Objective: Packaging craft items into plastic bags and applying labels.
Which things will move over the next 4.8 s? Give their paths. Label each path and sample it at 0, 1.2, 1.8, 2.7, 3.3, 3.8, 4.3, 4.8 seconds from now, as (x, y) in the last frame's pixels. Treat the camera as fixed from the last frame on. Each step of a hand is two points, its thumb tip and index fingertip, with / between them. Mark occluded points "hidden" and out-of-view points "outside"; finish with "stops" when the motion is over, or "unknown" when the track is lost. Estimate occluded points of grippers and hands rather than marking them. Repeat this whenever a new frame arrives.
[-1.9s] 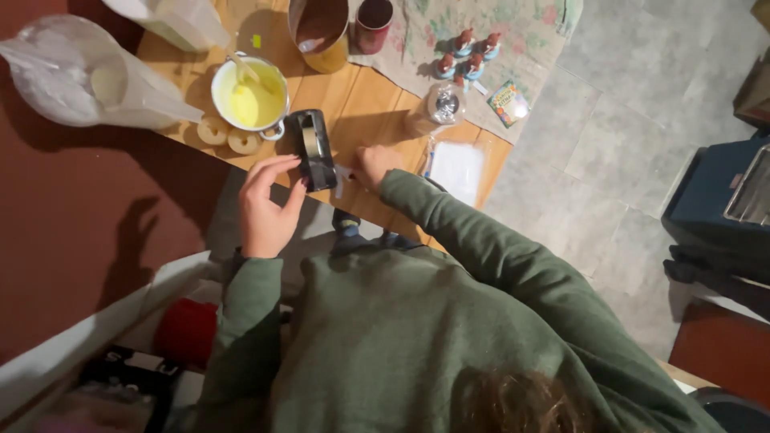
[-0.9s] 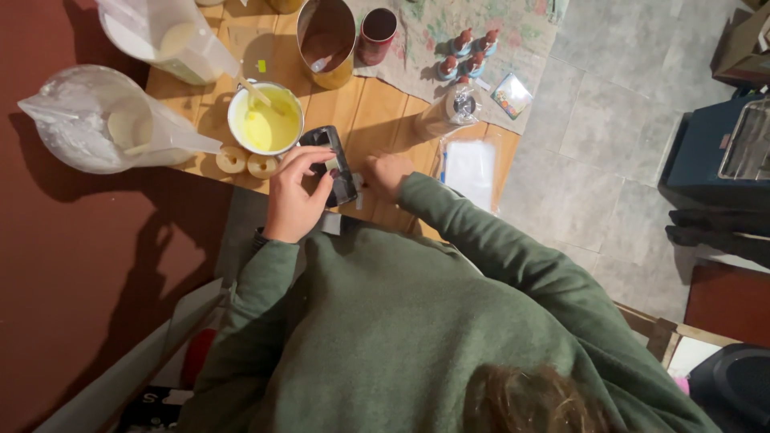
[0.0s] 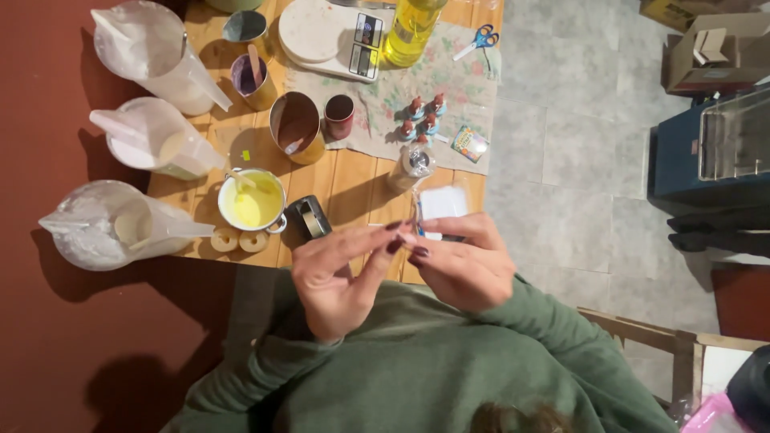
small white adhesive strip: (404, 237) (455, 306) (453, 305) (452, 305) (452, 303) (451, 305) stops
left hand: (382, 238)/(382, 222) (441, 323)/(441, 297) (439, 318)/(438, 292) (437, 317)/(437, 291) (437, 313)/(438, 288) (437, 315)/(438, 290) (435, 315)/(435, 289) (432, 310)/(432, 286)
right hand: (414, 248)/(421, 248) (450, 312)/(463, 309) (453, 310)/(465, 304) unknown

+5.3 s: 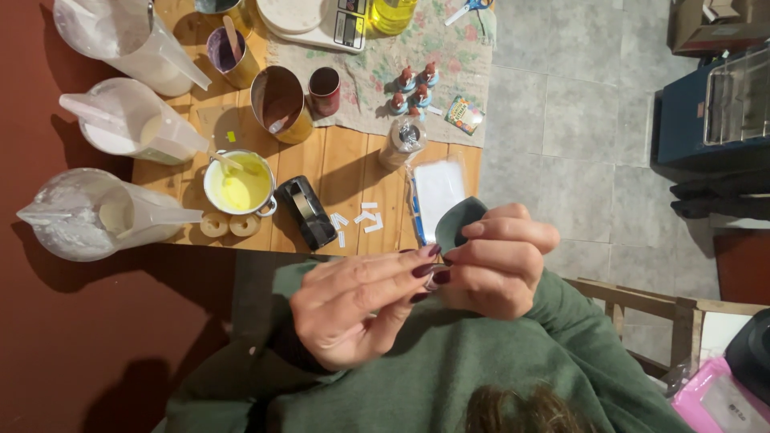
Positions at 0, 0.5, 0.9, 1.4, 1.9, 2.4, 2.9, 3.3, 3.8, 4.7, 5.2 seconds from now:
clear plastic bag: (408, 136) (408, 136) (408, 136) (408, 136) (408, 136) (408, 136) (408, 136) (408, 136) (419, 153) stops
small white adhesive strip: (432, 279) (432, 274) (432, 274) (415, 259) (313, 199) (370, 197) (435, 192) (474, 136) (421, 147) (414, 155) (416, 147)
left hand: (419, 288)/(416, 274) (419, 284)/(413, 270) (420, 283)/(416, 271) (402, 272)/(391, 247) (302, 212)/(275, 199) (367, 209)/(359, 189) (421, 207)/(433, 180) (453, 168)/(401, 118) (428, 165)/(416, 123) stops
right hand: (424, 272)/(451, 267) (418, 263)/(443, 263) (425, 248)/(446, 261) (419, 245)/(436, 250) (361, 199)/(365, 193) (399, 197)/(396, 196) (436, 200)/(435, 201) (481, 137)/(479, 140) (433, 137)/(431, 135) (422, 145)/(440, 132) (415, 157)/(433, 120)

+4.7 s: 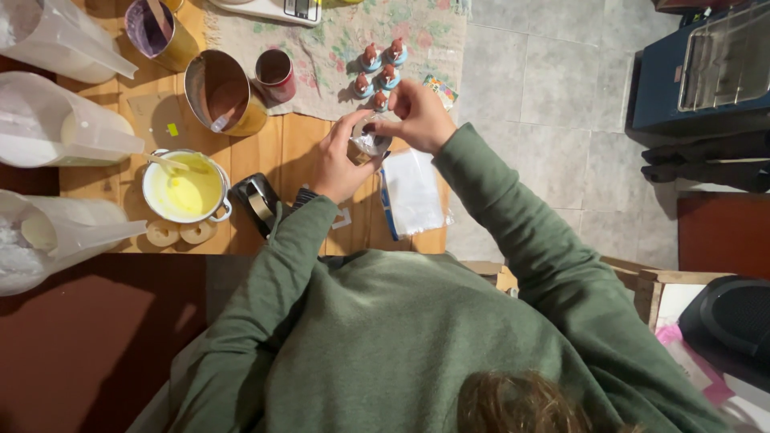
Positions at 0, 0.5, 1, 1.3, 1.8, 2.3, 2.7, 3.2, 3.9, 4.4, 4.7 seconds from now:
left hand: (379, 155)/(366, 110) (380, 152)/(363, 109) (368, 146)/(351, 113) (366, 135)/(360, 114) (365, 135)/(358, 115) (386, 152)/(354, 106) (379, 149)/(361, 111) (378, 156)/(356, 117) (366, 155)/(363, 135) (359, 160)/(362, 134) (347, 148)/(351, 125)
right hand: (376, 129)/(394, 114) (370, 142)/(389, 97) (386, 124)/(381, 107) (378, 116)/(374, 111) (377, 118)/(373, 115) (394, 134)/(383, 111) (376, 170)/(365, 142) (386, 153)/(381, 121) (385, 149)/(385, 119) (382, 117)/(379, 108) (383, 115)/(380, 109)

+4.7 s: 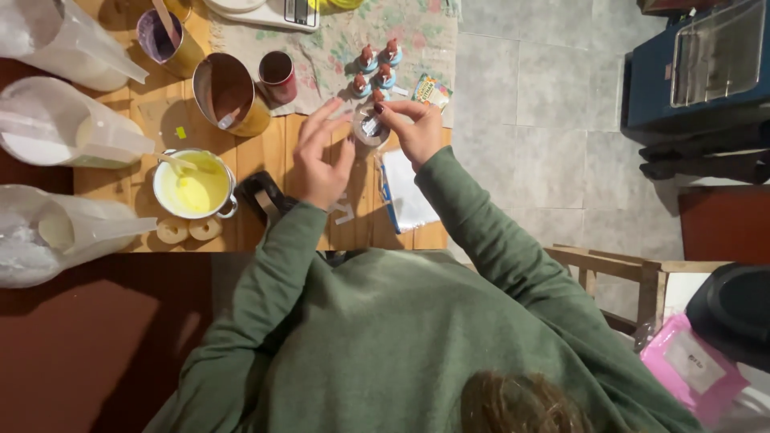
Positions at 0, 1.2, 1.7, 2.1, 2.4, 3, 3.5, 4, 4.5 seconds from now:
clear plastic bag: (371, 125) (367, 151) (327, 178) (294, 185) (296, 180) (369, 175) (385, 198) (386, 180) (368, 158)
brown cardboard tube: (368, 132) (368, 132) (369, 126) (319, 108) (305, 108) stops
left hand: (348, 141)/(351, 117) (319, 163)/(321, 114) (289, 179)/(292, 168) (269, 180)/(267, 176) (284, 173)/(267, 174) (347, 175)/(355, 165) (369, 204)/(363, 206) (369, 183)/(373, 178) (358, 166)/(362, 156)
right hand: (380, 110)/(378, 104) (425, 183)/(422, 178) (361, 162)/(382, 98) (319, 131)/(325, 87) (347, 136)/(358, 82) (384, 189)/(388, 177) (394, 213)/(390, 207) (398, 208)/(395, 200) (439, 62)/(434, 49)

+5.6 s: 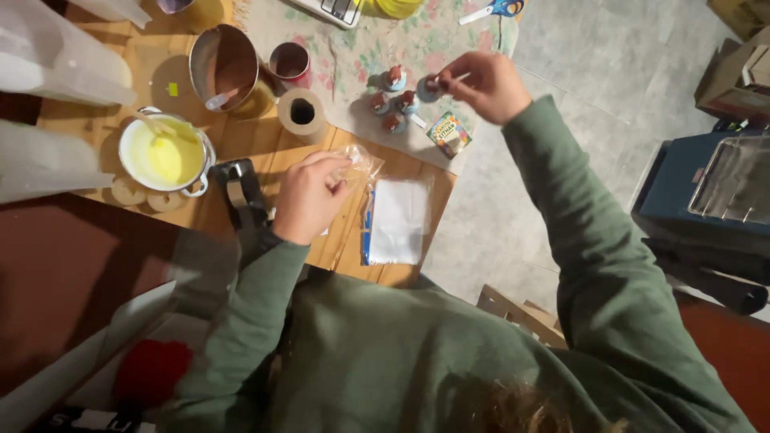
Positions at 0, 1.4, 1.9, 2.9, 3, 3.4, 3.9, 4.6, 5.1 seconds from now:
clear plastic bag: (359, 165) (348, 161) (352, 169) (346, 170) (346, 169) (347, 165) (344, 163) (344, 163) (334, 172)
small brown and blue figurine: (433, 84) (349, 161) stops
colorful printed label card: (449, 135) (449, 135) (449, 135) (451, 131) (452, 129) (445, 130) (447, 127) (409, 203) (368, 188)
left hand: (341, 182)/(348, 163) (335, 173)/(343, 154) (339, 170)/(348, 170) (329, 177)/(331, 165) (329, 178)/(331, 168) (336, 182)/(335, 174) (347, 192)/(347, 186) (390, 226)/(390, 205) (316, 189)/(316, 183)
right hand: (446, 84)/(446, 77) (354, 163)/(361, 160) (460, 144)/(472, 132) (464, 136)/(469, 132) (465, 135)/(470, 132) (461, 138)/(468, 120) (444, 134)/(463, 110) (431, 190)/(434, 183) (398, 196)/(398, 188)

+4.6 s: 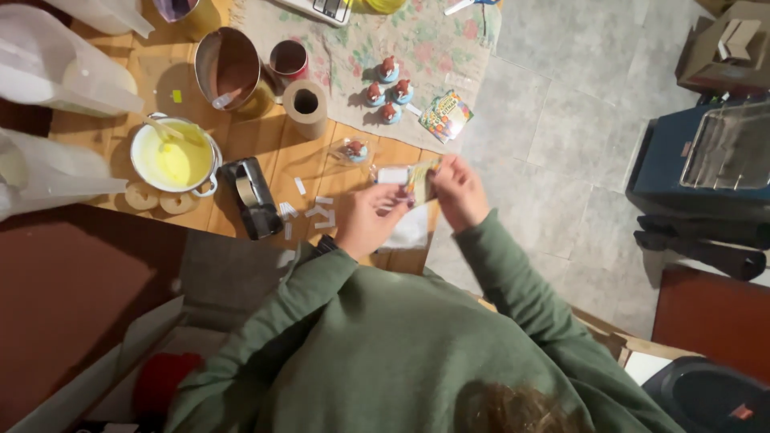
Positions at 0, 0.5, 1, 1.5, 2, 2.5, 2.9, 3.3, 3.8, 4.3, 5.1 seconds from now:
clear plastic bag: (351, 152) (346, 161) (342, 159) (338, 161) (338, 159) (346, 158) (351, 161) (336, 160) stops
colorful printed label card: (421, 183) (384, 169) (346, 157) (335, 151) (346, 152) (356, 153) (355, 153) (334, 155) stops
left hand: (405, 207)/(403, 187) (334, 174)/(333, 168) (323, 158)/(331, 147) (325, 161)/(333, 144) (325, 161)/(332, 141) (327, 162)/(331, 157) (326, 165)/(337, 153) (197, 231)/(196, 223) (245, 251)/(245, 244) (247, 251)/(250, 242) (251, 250)/(262, 240)
right hand: (439, 171)/(442, 164) (413, 174)/(413, 166) (373, 163)/(367, 158) (343, 157)/(347, 157) (349, 154)/(353, 156) (380, 157)/(375, 151) (382, 156)/(375, 152) (360, 197)/(358, 193) (274, 219)/(282, 217) (288, 244)/(292, 246) (300, 241)/(312, 239)

